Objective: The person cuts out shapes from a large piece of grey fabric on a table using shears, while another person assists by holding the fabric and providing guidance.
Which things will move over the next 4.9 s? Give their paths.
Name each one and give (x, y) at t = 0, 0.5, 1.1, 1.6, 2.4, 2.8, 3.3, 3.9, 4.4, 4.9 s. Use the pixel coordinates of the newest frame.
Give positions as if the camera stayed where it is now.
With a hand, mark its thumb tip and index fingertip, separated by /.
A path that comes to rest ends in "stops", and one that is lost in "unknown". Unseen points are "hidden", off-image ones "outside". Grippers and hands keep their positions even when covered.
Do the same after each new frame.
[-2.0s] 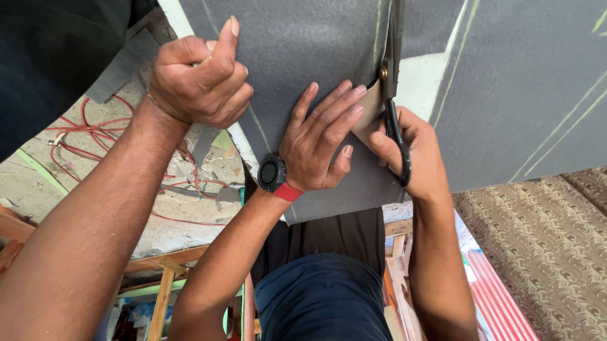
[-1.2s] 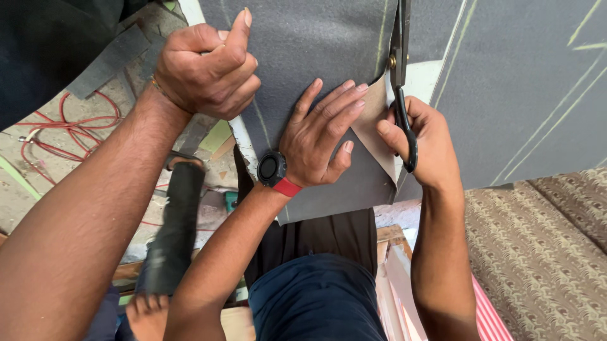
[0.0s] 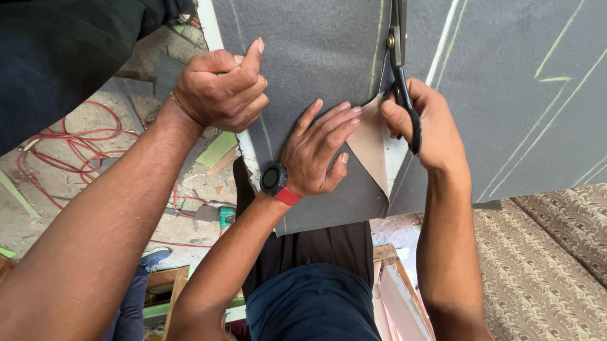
black-handled shears: (396, 61) (401, 45) (400, 25) (402, 2) outside outside outside outside outside outside
left hand: (253, 66)/(261, 56) (251, 69)/(244, 82) (252, 68)/(243, 79) (252, 75)/(240, 86) (250, 65)/(256, 54) (251, 65)/(257, 54) (247, 63)/(254, 57) (251, 68)/(251, 67) (248, 71)/(248, 72) (250, 75)/(244, 80)
right hand: (383, 107)/(392, 112) (388, 93)/(397, 98) (386, 72)/(395, 82) (389, 54)/(395, 66) (387, 36)/(398, 54) (384, 16)/(401, 38) outside/(396, 16) outside outside outside

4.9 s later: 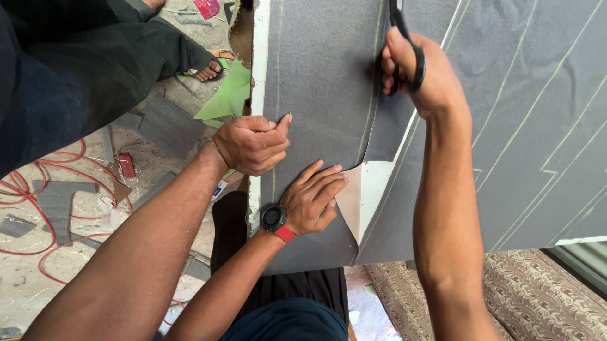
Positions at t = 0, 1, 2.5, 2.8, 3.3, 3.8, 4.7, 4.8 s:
black-handled shears: (399, 23) outside (429, 18) (426, 16) (422, 17) (421, 1) outside outside
left hand: (274, 133)/(267, 136) (275, 133)/(270, 133) (409, 78)/(400, 20) (409, 63)/(406, 4) (415, 41)/(408, 3) (400, 8)/outside (398, 0)/outside outside
right hand: (390, 31)/(390, 60) outside/(407, 22) (434, 52)/(435, 73) (432, 52)/(435, 72) (431, 54)/(431, 73) (419, 47)/(427, 67) outside/(434, 7) outside/(431, 2)

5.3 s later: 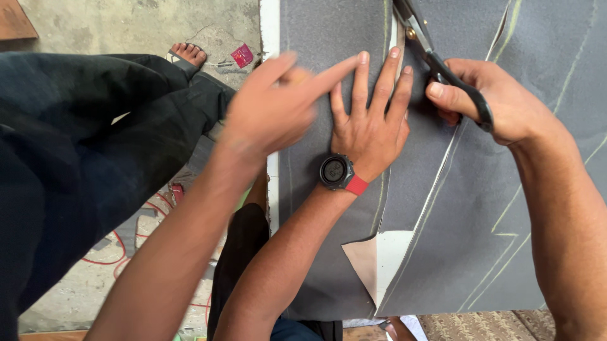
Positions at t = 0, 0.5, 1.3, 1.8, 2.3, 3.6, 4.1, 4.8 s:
black-handled shears: (425, 49) (434, 47) (452, 26) (464, 13) outside outside outside outside
right hand: (428, 91)/(434, 102) (436, 90)/(451, 100) (457, 76)/(480, 79) (470, 67)/(505, 58) (478, 59)/(504, 36) (497, 31)/(523, 15) (543, 16)/outside (527, 30)/outside

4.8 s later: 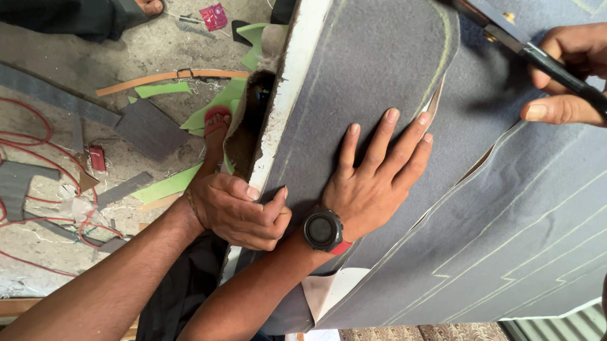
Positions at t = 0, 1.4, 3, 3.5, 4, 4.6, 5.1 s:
black-handled shears: (515, 45) (533, 6) outside hidden hidden (401, 308) outside
long grey fabric piece: (337, 199) (337, 199) (337, 199) (337, 199) (337, 199) (308, 227) (272, 262)
left hand: (406, 164)/(421, 136) (407, 163)/(421, 134) (407, 167)/(415, 137) (406, 166)/(417, 135) (397, 224)/(408, 186) (309, 299)/(308, 281) (242, 337)/(224, 328)
right hand: (528, 118)/(556, 91) (544, 91)/(583, 47) (561, 49)/(586, 23) unknown

